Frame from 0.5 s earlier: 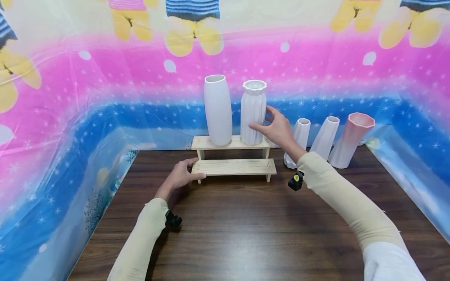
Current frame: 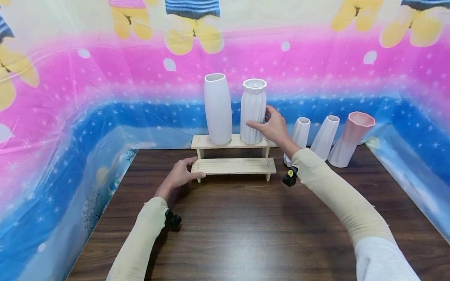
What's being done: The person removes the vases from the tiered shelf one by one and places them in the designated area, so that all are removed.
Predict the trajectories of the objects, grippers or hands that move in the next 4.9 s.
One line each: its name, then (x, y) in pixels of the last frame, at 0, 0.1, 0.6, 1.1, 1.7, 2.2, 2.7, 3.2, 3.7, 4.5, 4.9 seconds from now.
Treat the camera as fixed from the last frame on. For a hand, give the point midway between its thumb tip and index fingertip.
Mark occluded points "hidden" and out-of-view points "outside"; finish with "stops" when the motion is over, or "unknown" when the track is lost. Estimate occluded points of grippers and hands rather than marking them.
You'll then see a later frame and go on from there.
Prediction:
white ribbed vase with scalloped rim: (253, 112) (253, 112) (254, 112) (255, 113) (259, 119) (267, 126) (278, 129) (292, 134) (308, 138) (333, 145) (340, 148)
right hand: (249, 115) (249, 114) (248, 115) (250, 117) (253, 123) (261, 129) (271, 133) (284, 138) (299, 143) (323, 149) (329, 151)

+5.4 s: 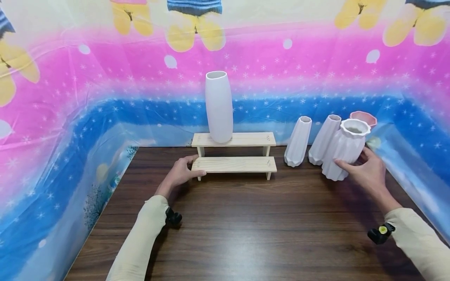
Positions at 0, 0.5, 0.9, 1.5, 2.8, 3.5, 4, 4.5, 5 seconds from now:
right hand: (333, 153) (336, 154) (336, 156) (337, 157) (347, 161) (326, 148) (300, 140) (274, 128) (258, 113)

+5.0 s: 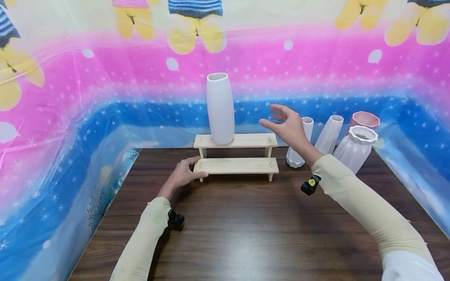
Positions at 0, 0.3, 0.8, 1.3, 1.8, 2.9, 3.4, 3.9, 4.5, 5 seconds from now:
tall smooth white vase: (221, 109) (221, 109) (221, 109) (221, 109) (221, 109) (219, 110) (226, 113) (241, 122) (262, 127) (283, 129)
right hand: (259, 115) (249, 108) (233, 108) (220, 110) (217, 112) (216, 114) (222, 117) (236, 125) (256, 131) (274, 134)

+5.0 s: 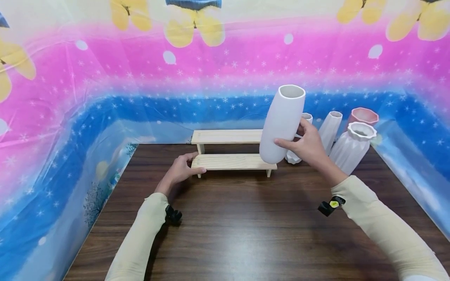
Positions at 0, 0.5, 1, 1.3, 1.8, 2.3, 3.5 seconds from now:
tall smooth white vase: (282, 125) (299, 130) (306, 140) (308, 145) (311, 148) (316, 150) (317, 150)
right hand: (273, 129) (288, 134) (297, 143) (298, 147) (301, 150) (306, 151) (307, 152)

